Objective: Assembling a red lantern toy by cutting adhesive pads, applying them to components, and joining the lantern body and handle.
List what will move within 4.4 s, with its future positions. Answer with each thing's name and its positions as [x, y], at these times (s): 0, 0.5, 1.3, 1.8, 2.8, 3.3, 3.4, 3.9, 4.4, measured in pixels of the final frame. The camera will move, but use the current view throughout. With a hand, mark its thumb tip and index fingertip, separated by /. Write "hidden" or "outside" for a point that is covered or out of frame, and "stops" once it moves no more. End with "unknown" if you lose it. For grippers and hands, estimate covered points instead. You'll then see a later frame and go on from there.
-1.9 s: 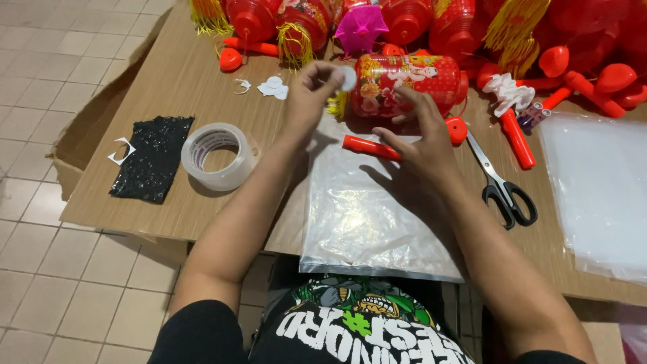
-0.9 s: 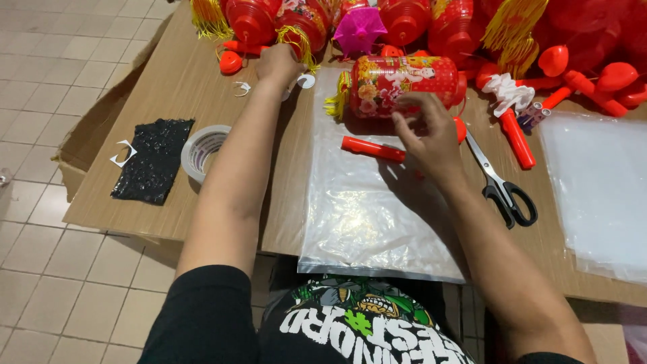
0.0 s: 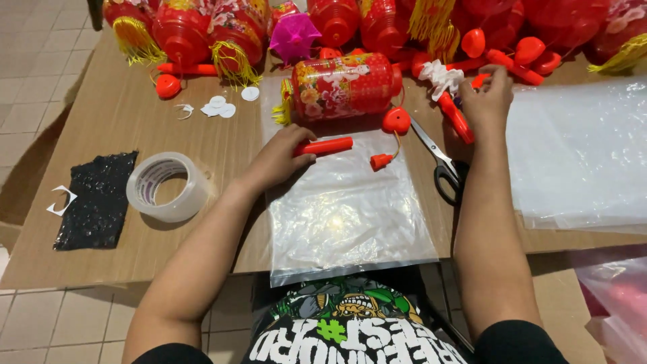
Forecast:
red handle tube: [323, 147] [308, 132] [310, 146] [307, 148] [302, 150] [302, 154] [300, 157] [301, 149] [301, 140]
blue and silver batteries: [462, 99] [470, 90] [318, 115] [309, 122] hidden hidden hidden [285, 119] [283, 114]
left hand: [314, 157]/[315, 143] [306, 121]/[305, 112] [325, 149]/[323, 124] [324, 147]/[321, 124] [321, 145]/[319, 129] [319, 144]/[316, 125] [320, 144]/[318, 128] [317, 143]/[304, 128] [316, 138]/[313, 125]
right hand: [463, 79]/[480, 73] [457, 93]/[466, 86] [328, 122]/[319, 99] [325, 131]/[311, 110] [300, 123]/[272, 99] [331, 118]/[307, 122] [331, 120]/[311, 126] [304, 166]/[299, 150] [362, 133]/[356, 114]

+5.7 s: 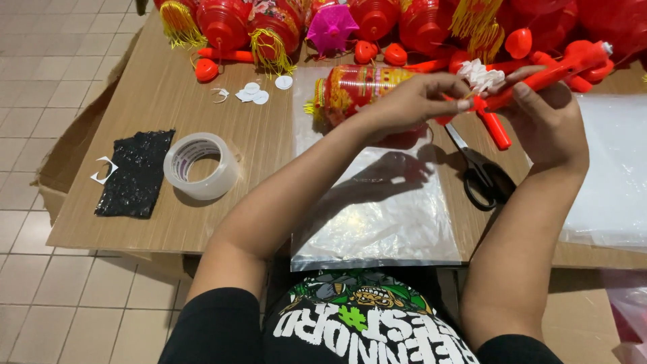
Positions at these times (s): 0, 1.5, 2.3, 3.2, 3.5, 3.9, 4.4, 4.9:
red printed lantern with yellow tassel: [372, 94] [359, 78] [357, 71] [364, 73] [374, 76] [371, 80] [374, 86] [374, 86]
red handle tube: [551, 76] [420, 111] [348, 132] [351, 127] [351, 127] [345, 132] [342, 134] [342, 147]
small red handle cap on a wire: [483, 103] [307, 109] [319, 110] [316, 114] [316, 116] [317, 114] [317, 107] [316, 113]
blue and silver batteries: [605, 48] [433, 78] hidden hidden hidden hidden hidden hidden
left hand: [470, 107]/[475, 108] [309, 105]/[311, 97] [323, 102]/[323, 101] [321, 100]/[315, 115] [317, 103]/[312, 118] [314, 105]/[316, 107] [311, 101]/[323, 87] [314, 107]/[322, 97]
right hand: [516, 86]/[508, 79] [409, 129]/[396, 122] [345, 149]/[345, 150] [354, 136]/[353, 119] [355, 137]/[356, 118] [340, 143]/[340, 139] [336, 138]/[336, 148] [338, 135]/[335, 159]

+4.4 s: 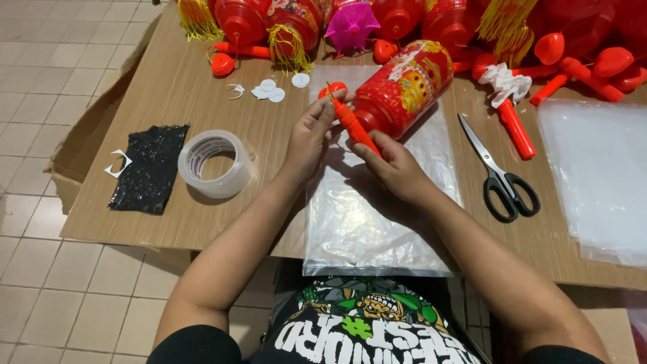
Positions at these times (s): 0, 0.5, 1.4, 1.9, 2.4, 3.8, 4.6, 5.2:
red handle tube: [363, 139] [363, 152] [370, 159] [360, 144] [365, 151] [360, 143] [362, 155] [362, 156]
left hand: [334, 103]/[345, 88] [335, 108]/[343, 99] [338, 115]/[356, 106] [339, 110]/[350, 109] [338, 108]/[356, 95] [343, 116]/[358, 111] [344, 117]/[359, 114] [341, 112]/[348, 110]
right hand: [358, 142]/[356, 153] [360, 140]/[355, 163] [372, 137]/[355, 170] [350, 148]/[353, 156] [366, 139]/[350, 155] [358, 148]/[355, 164] [361, 142]/[348, 169] [379, 130]/[348, 154]

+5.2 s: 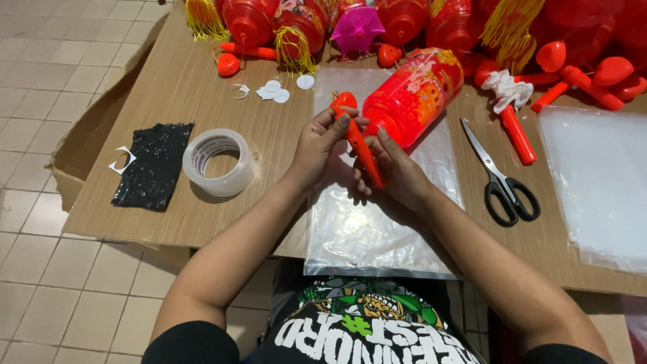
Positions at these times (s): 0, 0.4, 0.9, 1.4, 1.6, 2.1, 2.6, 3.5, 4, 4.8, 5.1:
red printed lantern with yellow tassel: [414, 97] [399, 90] [384, 79] [410, 95] [423, 102] [406, 100] [374, 110] [423, 118] [438, 114] [412, 94] [435, 99]
red handle tube: [367, 157] [345, 149] [339, 141] [359, 175] [356, 188] [314, 158] [323, 168] [331, 154] stops
small red handle cap on a wire: [345, 119] [317, 104] [312, 101] [350, 132] [351, 142] [321, 120] [324, 132] [337, 107] [343, 112] [335, 105] [336, 107]
left hand: [346, 114]/[354, 112] [307, 93]/[325, 93] [303, 93]/[320, 90] [354, 127]/[367, 125] [351, 136]/[368, 137] [318, 118]/[335, 118] [315, 126]/[342, 128] [329, 107]/[344, 103] [335, 112]/[350, 109] [326, 107]/[342, 104] [336, 118]/[344, 104]
right hand: [385, 132]/[352, 155] [382, 131]/[353, 153] [384, 127]/[356, 150] [381, 129]/[344, 151] [374, 145]/[349, 158] [416, 131]/[429, 97] [369, 158]/[377, 96] [467, 83]/[418, 81] [471, 85]/[430, 76] [409, 133]/[441, 70] [398, 130]/[419, 77]

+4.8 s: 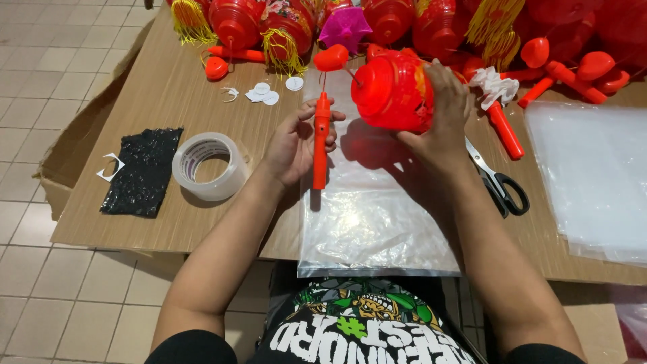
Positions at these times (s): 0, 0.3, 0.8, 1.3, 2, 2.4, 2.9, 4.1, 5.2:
red printed lantern with yellow tassel: [396, 93] [420, 97] [415, 93] stops
red handle tube: [320, 154] [323, 155] [330, 149] [360, 159] [360, 166] [354, 155] [360, 158] [354, 139] [354, 141]
small red handle cap on a wire: [322, 106] [324, 107] [327, 108] [344, 123] [344, 126] [339, 123] [334, 118] [330, 116] [309, 111]
left hand: [314, 109]/[329, 104] [323, 118]/[332, 104] [323, 107]/[332, 98] [350, 123]/[348, 113] [340, 116]/[356, 111] [340, 118]/[348, 114] [327, 109]/[340, 107] [339, 111]/[336, 108] [306, 96]/[307, 111]
right hand: [398, 131]/[426, 68] [387, 129]/[405, 75] [351, 146]/[356, 125] [352, 137]/[342, 148] [355, 150]/[342, 161] [344, 158]/[336, 150] [357, 137]/[344, 153] [347, 148]/[351, 135] [346, 149]/[351, 140]

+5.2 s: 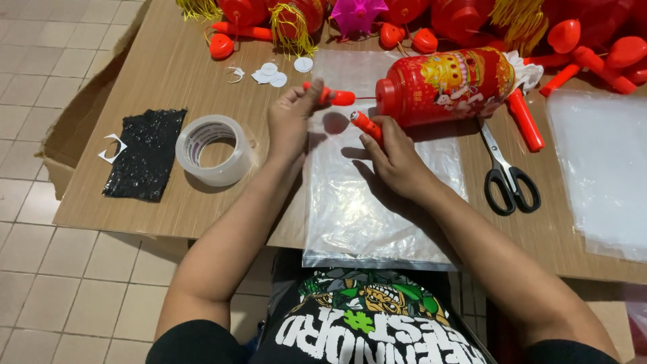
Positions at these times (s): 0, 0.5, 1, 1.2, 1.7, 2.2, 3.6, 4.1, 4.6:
red handle tube: [369, 128] [389, 111] [400, 106] [398, 106] [394, 108] [394, 110] [389, 117] [386, 120] [405, 107]
small red handle cap on a wire: [321, 95] [348, 134] [349, 111] [342, 107] [342, 112] [339, 114] [348, 145] hidden hidden
blue and silver batteries: [356, 116] [385, 97] [402, 84] [398, 85] [395, 87] [394, 87] [375, 105] [366, 126] [357, 144]
left hand: [319, 79]/[319, 95] [355, 137]/[351, 137] [341, 99]/[344, 108] [341, 96]/[343, 108] [336, 100]/[338, 100] [335, 101]/[344, 102] [358, 133]/[349, 136] [329, 87]/[370, 99] [334, 99]/[387, 115]
right hand: [360, 137]/[365, 128] [383, 121]/[379, 108] [390, 116]/[389, 105] [388, 115]/[390, 106] [387, 117]/[385, 108] [385, 117]/[384, 109] [383, 126]/[385, 110] [385, 123]/[379, 111] [404, 114]/[395, 98]

